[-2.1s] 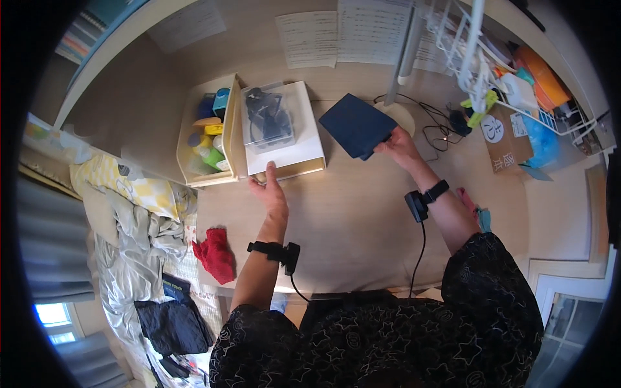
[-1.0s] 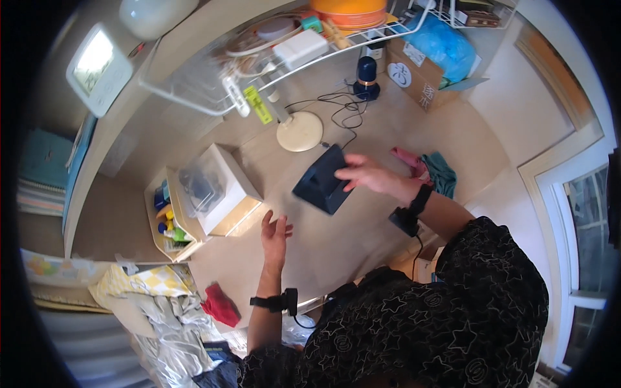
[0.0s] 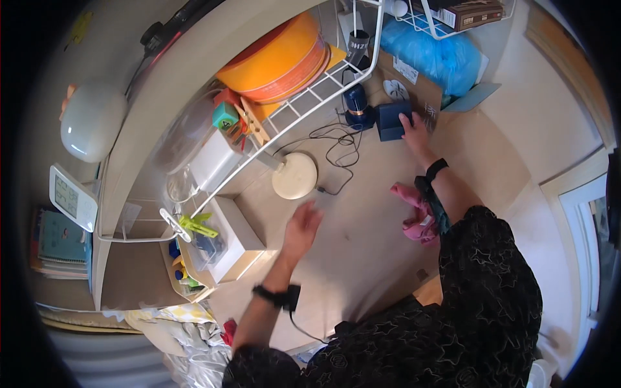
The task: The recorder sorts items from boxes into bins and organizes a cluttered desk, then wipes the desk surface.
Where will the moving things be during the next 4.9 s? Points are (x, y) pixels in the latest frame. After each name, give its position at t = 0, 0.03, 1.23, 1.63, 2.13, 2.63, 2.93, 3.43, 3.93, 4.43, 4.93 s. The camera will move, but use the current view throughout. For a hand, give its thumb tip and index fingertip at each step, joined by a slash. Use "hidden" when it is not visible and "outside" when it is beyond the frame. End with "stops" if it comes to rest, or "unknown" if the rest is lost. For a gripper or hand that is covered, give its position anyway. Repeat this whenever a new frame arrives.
dark blue folding stand: (394, 120) (394, 121) (377, 110) (375, 107) (376, 107) (374, 101) (382, 110) (391, 129) (393, 131) (388, 127) (390, 112)
dark blue cylindrical device with round base: (357, 107) (357, 107) (338, 123) (342, 118) stops
left hand: (318, 225)/(311, 214) (326, 203)/(320, 192) (353, 128)/(333, 122) (358, 123)/(338, 116) (369, 147)/(345, 134) (318, 237)/(295, 217) (303, 239)/(282, 225) (321, 224)/(301, 207) (312, 232)/(295, 222) (304, 235)/(289, 227) (285, 246)/(271, 239)
right hand: (400, 114)/(407, 112) (401, 115)/(406, 114) (385, 102)/(391, 101) (381, 101)/(387, 98) (393, 130)/(402, 117) (369, 112)/(394, 89) (391, 115)/(402, 92) (410, 123)/(403, 105) (413, 134)/(408, 110) (397, 142)/(403, 131) (390, 127)/(396, 125)

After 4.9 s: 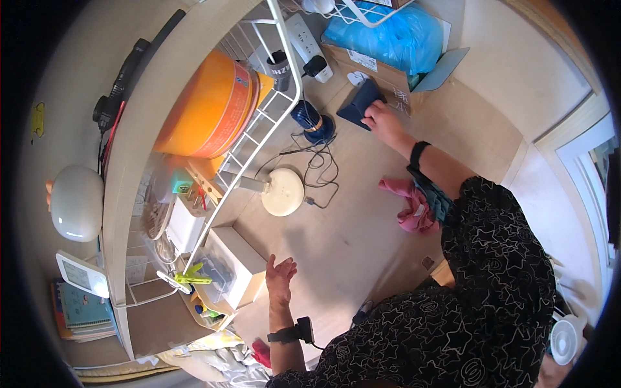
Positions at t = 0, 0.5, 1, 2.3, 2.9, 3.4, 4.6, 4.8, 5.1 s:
dark blue folding stand: (360, 105) (344, 97) stops
pink and teal cloth bunch: (418, 206) (418, 206) (426, 211) (346, 245) (361, 293) (285, 197) (304, 271) (276, 242) (256, 212)
left hand: (288, 262)/(274, 257) (280, 267)/(266, 262) (274, 310)/(268, 305) (315, 313)/(293, 305) (297, 308)/(289, 302) (290, 201)/(282, 202) (242, 291)/(247, 294) (238, 292)/(240, 292) (238, 289)/(238, 293)
right hand: (364, 120)/(369, 117) (347, 115)/(349, 109) (418, 211)/(414, 181) (345, 246)/(339, 243) (374, 284)/(360, 280) (302, 186)/(293, 178) (321, 267)/(305, 257) (290, 240)/(278, 226) (259, 211)/(251, 200)

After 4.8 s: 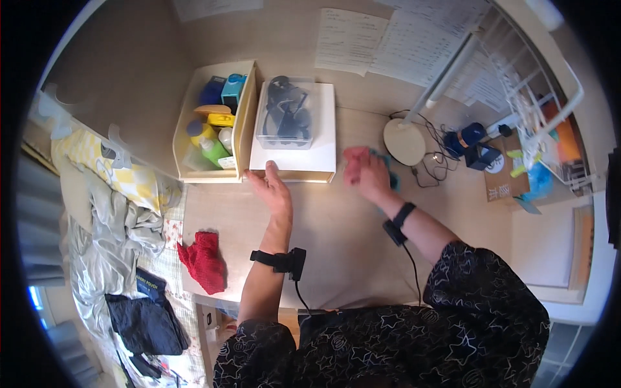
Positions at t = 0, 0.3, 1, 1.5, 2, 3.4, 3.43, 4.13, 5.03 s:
pink and teal cloth bunch: (367, 168) (364, 126) (347, 280) (207, 202) (245, 305) (379, 292) (387, 289) (464, 272) (464, 272)
red cloth: (203, 262) (203, 262) (196, 265) (234, 305) (224, 342) (226, 285) (222, 283) (223, 290) (229, 297)
left hand: (269, 165)/(254, 164) (268, 160)/(249, 162) (229, 241)/(202, 229) (234, 317)/(225, 308) (225, 349)/(218, 342) (225, 276)/(213, 270) (222, 274)/(211, 268) (225, 236)/(204, 217) (314, 257)/(304, 234)
right hand: (359, 176)/(364, 156) (351, 126)/(356, 112) (347, 292)/(333, 287) (207, 208)/(198, 195) (248, 314)/(234, 315) (368, 302)/(362, 295) (378, 299)/(372, 291) (433, 272)/(438, 260) unknown

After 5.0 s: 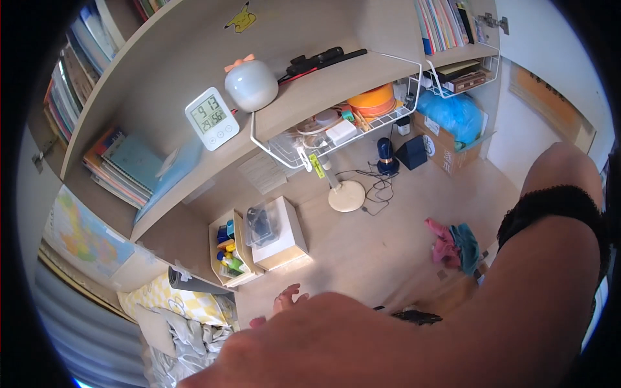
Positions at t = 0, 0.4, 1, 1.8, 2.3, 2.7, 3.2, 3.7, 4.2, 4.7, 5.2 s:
red rod with black handle and cord: (312, 71) (312, 71) (305, 74) (303, 51) outside (390, 154) (367, 258) (363, 299) (336, 299) (337, 299) (303, 235)
short black fishing rod with reel: (303, 64) (303, 64) (301, 66) (309, 39) outside (478, 159) (424, 280) (405, 299) (388, 277) (341, 279) (318, 264)
left hand: (307, 296)/(297, 286) (306, 295)/(297, 285) (223, 275)/(209, 261) (250, 287)/(233, 273) (265, 277)/(249, 259) (358, 270)/(334, 218) (386, 243)/(396, 258) (314, 270)/(324, 280) (277, 289)/(287, 284) (338, 312)/(343, 311) (301, 265)/(302, 267)
right hand: outside/(327, 387) (318, 151)/(348, 131) (324, 70)/(308, 54) (337, 40)/(327, 34) outside (494, 194)/(498, 172) (436, 303)/(439, 287) (422, 318)/(420, 303) (413, 282)/(398, 266) (363, 266)/(342, 263) (351, 209)/(344, 189)

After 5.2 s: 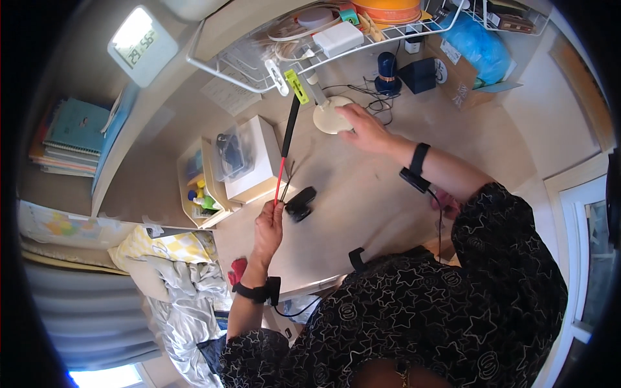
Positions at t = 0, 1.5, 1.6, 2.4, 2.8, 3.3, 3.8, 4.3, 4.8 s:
red rod with black handle and cord: (282, 167) (310, 236) (311, 235) (275, 244) (281, 221) (243, 181) (181, 216) (157, 171) (153, 182)
short black fishing rod with reel: (301, 203) (322, 242) (323, 244) (262, 290) (262, 290) (293, 240) (244, 274) (230, 286) (237, 288)
left hand: (281, 205)/(282, 206) (313, 251)/(312, 247) (313, 252)/(312, 248) (278, 235)/(280, 232) (278, 224)/(274, 213) (314, 226)/(300, 237) (283, 261)/(273, 258) (272, 274)/(265, 271) (278, 279)/(271, 274)
right hand: (342, 136)/(334, 112) (362, 207)/(359, 204) (362, 208)/(359, 205) (356, 229)/(353, 218) (318, 221)/(315, 217) (291, 192)/(286, 193) (237, 221)/(233, 219) (179, 172)/(178, 171) (169, 182)/(169, 181)

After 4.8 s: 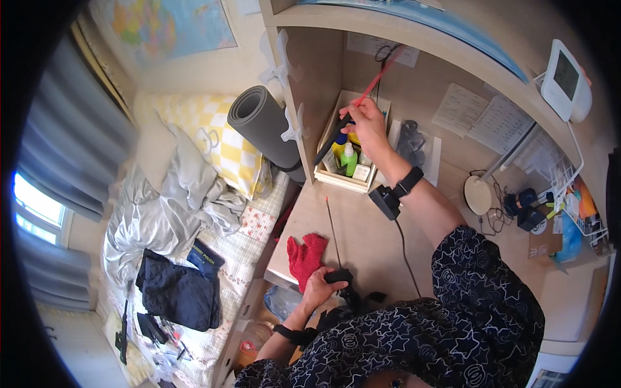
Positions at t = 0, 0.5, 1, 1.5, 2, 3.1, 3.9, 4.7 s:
red rod with black handle and cord: (366, 93) (407, 90) (389, 69) (345, 67) stops
short black fishing rod with reel: (340, 278) (346, 268) (345, 265) (347, 263) (348, 262) (361, 274) (400, 103) (366, 96)
left hand: (345, 283)/(336, 273) (350, 278)/(340, 266) (350, 279)/(342, 266) (350, 277)/(343, 266) (350, 278)/(343, 265) (351, 289)/(349, 266) (348, 195)/(333, 166) (328, 224)/(316, 199)
right hand: (350, 105)/(348, 104) (368, 98)/(365, 96) (355, 96)/(355, 93) (342, 96)/(344, 90) (342, 87)/(338, 80) (379, 261)/(366, 247) (386, 114)/(395, 93) (366, 108)/(372, 97)

